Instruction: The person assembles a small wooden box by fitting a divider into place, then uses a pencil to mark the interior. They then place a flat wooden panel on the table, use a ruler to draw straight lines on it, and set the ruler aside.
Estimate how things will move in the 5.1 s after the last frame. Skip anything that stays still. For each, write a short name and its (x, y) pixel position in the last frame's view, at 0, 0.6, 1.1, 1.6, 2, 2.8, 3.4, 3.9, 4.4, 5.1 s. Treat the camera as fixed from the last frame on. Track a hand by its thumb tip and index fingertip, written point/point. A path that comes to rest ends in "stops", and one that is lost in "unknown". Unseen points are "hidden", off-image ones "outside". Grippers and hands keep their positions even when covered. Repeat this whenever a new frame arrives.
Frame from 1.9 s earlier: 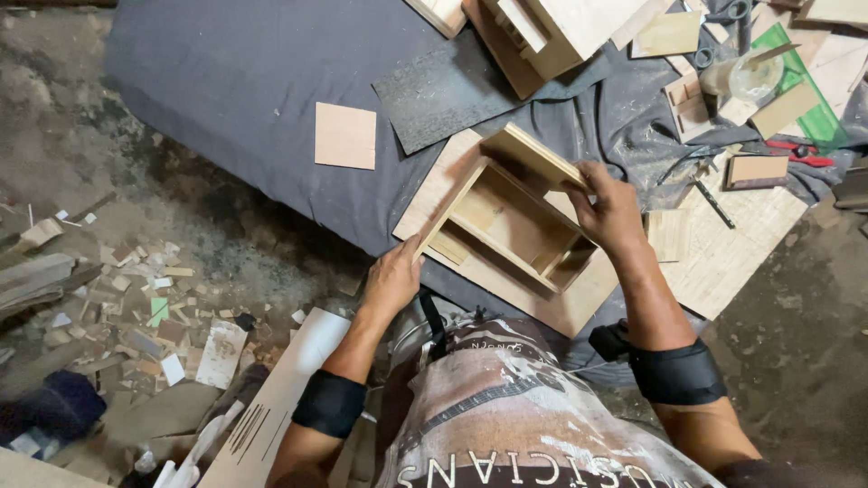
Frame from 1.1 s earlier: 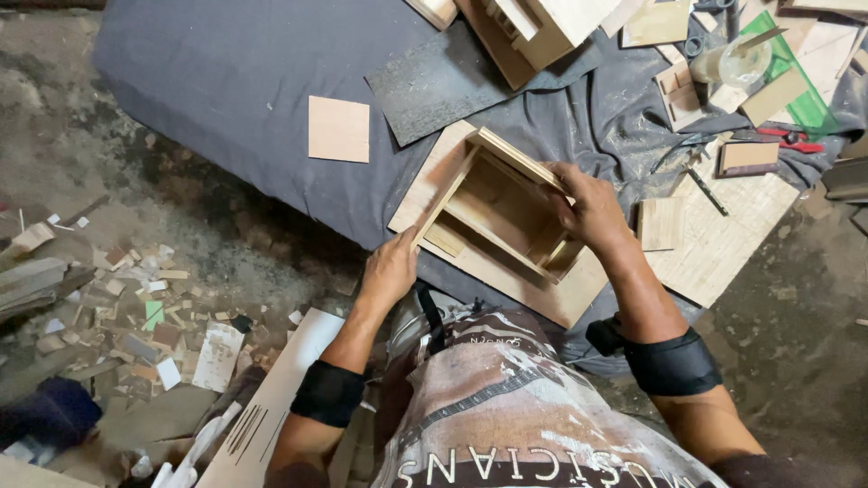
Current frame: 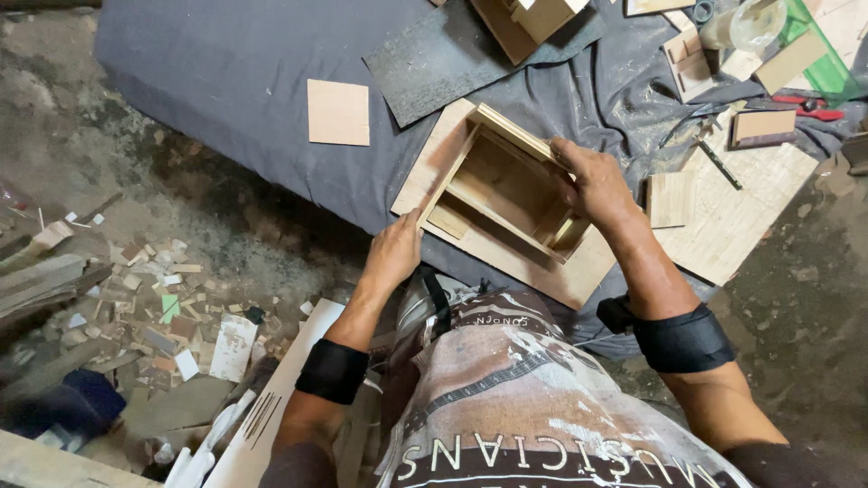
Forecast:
long tan plywood strip: (446, 179) (446, 179) (444, 181) (431, 197) (435, 200) (434, 195) stops
dark pencil: (719, 164) (719, 164) (719, 164) (719, 164) (719, 164) (712, 159) (588, 267) (468, 229) (461, 219) (460, 221)
left hand: (420, 230)/(417, 211) (444, 211)/(434, 181) (438, 184)/(438, 173) (452, 162)/(444, 133) (469, 138)/(494, 105) (485, 127)/(494, 115) stops
right hand: (554, 175)/(552, 146) (552, 170)/(553, 144) (551, 170)/(552, 145) (555, 173)/(555, 147) (556, 171)/(555, 142) (722, 180)/(723, 178) (588, 284)/(594, 275) (472, 244)/(479, 237) (460, 228)/(467, 225) (461, 232)/(467, 227)

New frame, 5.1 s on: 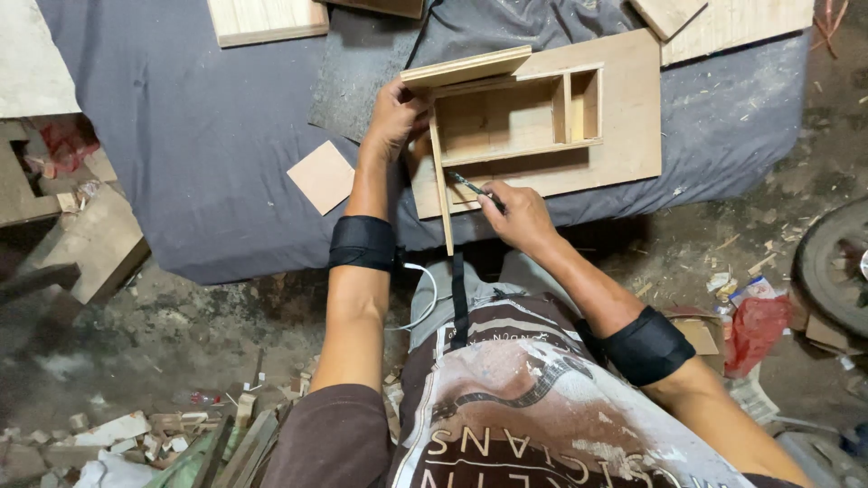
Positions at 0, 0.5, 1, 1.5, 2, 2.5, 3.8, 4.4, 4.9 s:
long tan plywood strip: (441, 180) (441, 182) (441, 180) (442, 180) (441, 181) (437, 170) (549, 232) (777, 193) outside
square yellowish plywood panel: (467, 68) (467, 68) (468, 65) (470, 66) (470, 65) (468, 58) outside stops
dark pencil: (476, 190) (477, 191) (481, 192) (477, 189) (538, 137) hidden (736, 43) outside outside
left hand: (433, 94)/(430, 85) (433, 94)/(431, 85) (435, 93)/(432, 86) (435, 94)/(431, 87) (432, 99)/(430, 68) (418, 167)/(398, 132) (541, 290)/(538, 263) (753, 235)/(739, 204) outside
right hand: (481, 198)/(484, 190) (484, 200)/(486, 193) (489, 204)/(492, 196) (479, 196)/(483, 192) (547, 175)/(540, 150) (505, 58)/(505, 26) (728, 70)/(739, 28) (848, 145)/(845, 158) outside

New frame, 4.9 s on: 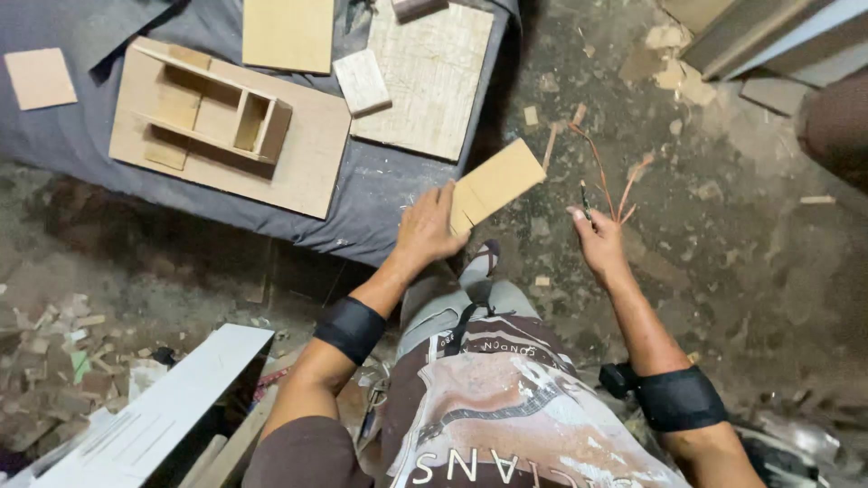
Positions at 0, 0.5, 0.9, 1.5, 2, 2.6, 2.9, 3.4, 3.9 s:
long tan plywood strip: (488, 188) (437, 77) (421, 74) (427, 84) (440, 75) (439, 71) (443, 68) (439, 70) (435, 65)
dark pencil: (586, 203) (613, 132) (529, 18) hidden hidden hidden hidden hidden outside
wooden sanding block with dark sandpaper: (419, 7) (419, 7) (419, 7) (417, 4) outside outside stops
left hand: (468, 233)/(452, 181) (435, 129)/(401, 84) (426, 117)/(386, 83) (440, 121)/(384, 147) (451, 113)/(393, 135) (463, 111)/(414, 116) (460, 103)/(403, 98) (460, 105)/(407, 105) (459, 99)/(404, 97)
right hand: (576, 214)/(571, 214) (610, 150)/(608, 146) (526, 38)/(530, 21) (429, 9)/outside outside outside outside outside outside

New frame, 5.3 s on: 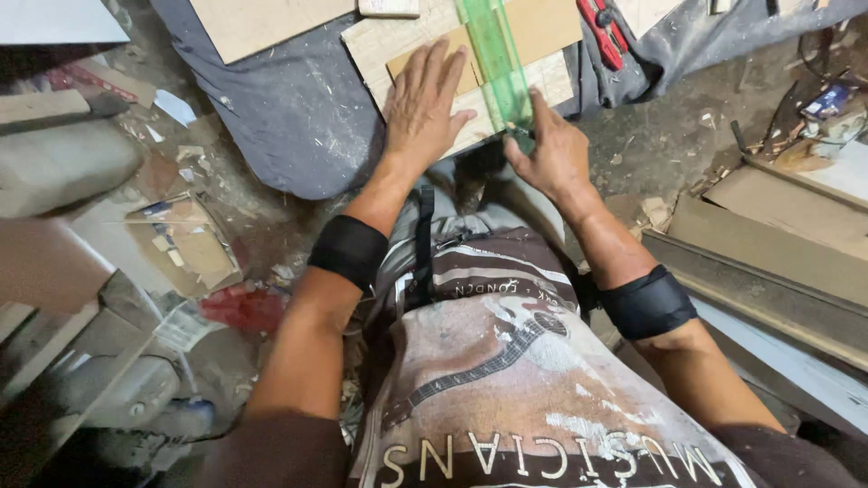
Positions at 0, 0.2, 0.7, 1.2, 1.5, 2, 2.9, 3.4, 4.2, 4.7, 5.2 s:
dark pencil: hidden hidden (538, 118) (600, 66) (612, 59) (630, 25) (565, 25) (523, 35) (514, 45) (502, 52) (533, 87)
green transparent ruler: (496, 57) (476, 65) (482, 85) (494, 79) (499, 80) (500, 79) (492, 79) (491, 80) (480, 87) stops
left hand: (467, 110)/(454, 45) (472, 115)/(461, 52) (487, 109)/(463, 34) stops
right hand: (509, 139)/(538, 85) (484, 146)/(511, 87) (527, 124)/(536, 78) (581, 81)/(602, 28) (593, 73)/(605, 24) (598, 22)/(585, 35) (558, 36)/(564, 9) (537, 53)/(528, 27) (528, 66)/(520, 42) (520, 77)/(509, 57) (560, 107)/(543, 88)

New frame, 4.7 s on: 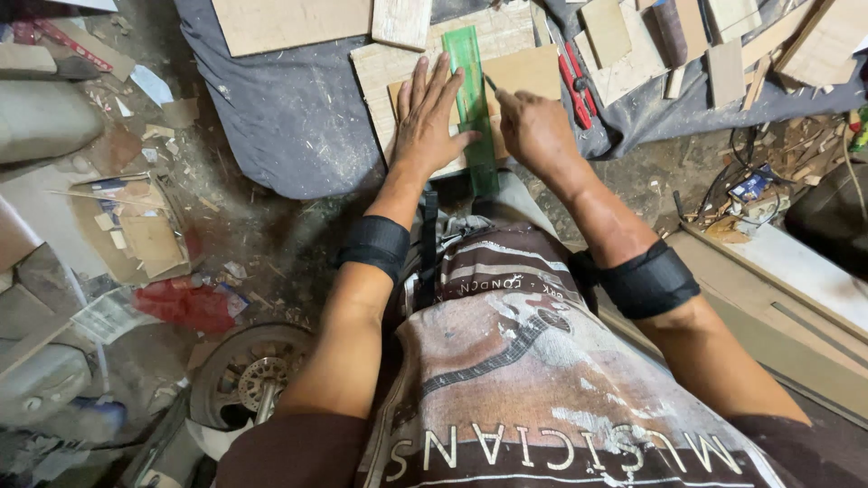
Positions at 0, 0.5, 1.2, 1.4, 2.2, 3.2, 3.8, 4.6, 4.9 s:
dark pencil: (494, 88) (517, 123) (490, 125) (491, 125) (493, 127) (496, 132) (509, 114) (504, 83) (499, 88)
green transparent ruler: (471, 113) (472, 110) (476, 132) (477, 129) (476, 132) (475, 131) (480, 143) stops
left hand: (474, 138)/(460, 70) (474, 138)/(459, 70) (475, 137)/(466, 65) (473, 133)/(465, 66) (470, 124)/(465, 69) stops
right hand: (507, 112)/(499, 94) (538, 144)/(525, 125) (465, 189)/(488, 140) (468, 188)/(489, 142) (469, 185)/(491, 143) (469, 195)/(492, 150) (513, 157)/(516, 119) (512, 120)/(512, 91) (506, 125)/(507, 94)

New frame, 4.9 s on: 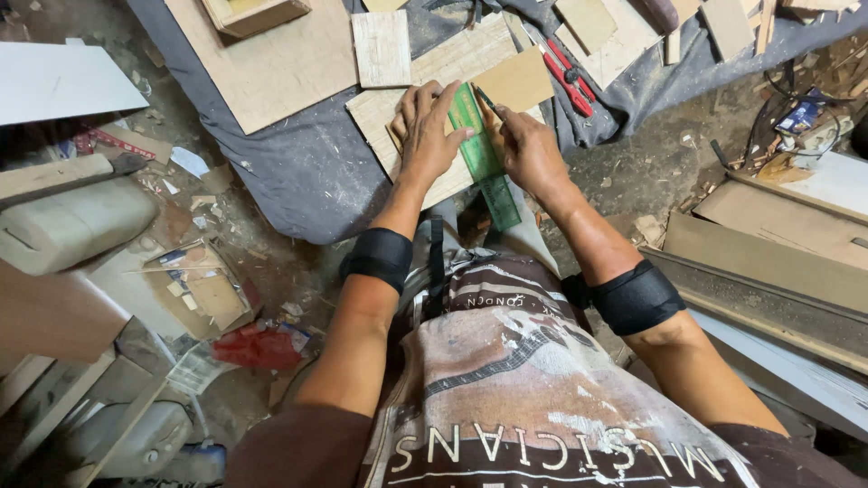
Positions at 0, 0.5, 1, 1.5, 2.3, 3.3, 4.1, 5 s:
long tan plywood strip: (471, 103) (470, 104) (471, 104) (471, 107) (468, 105) (461, 114) (452, 121) (422, 152)
dark pencil: (488, 102) (492, 104) (489, 106) (491, 118) (496, 138) hidden (608, 6) (602, 95)
green transparent ruler: (483, 156) (485, 157) (484, 158) (483, 159) (482, 157) (597, 59) outside outside
left hand: (472, 137)/(456, 83) (470, 137)/(460, 82) (469, 137)/(460, 83) (468, 137)/(459, 84) (468, 135)/(457, 81) (433, 156)/(409, 121) (436, 173)/(410, 123) (408, 184)/(401, 125)
right hand: (504, 135)/(498, 106) (511, 135)/(502, 107) (500, 135)/(497, 108) (508, 151)/(500, 121) (520, 171)/(507, 141) (594, 119)/(627, 68) (612, 46)/(611, 26) (619, 127)/(619, 113)

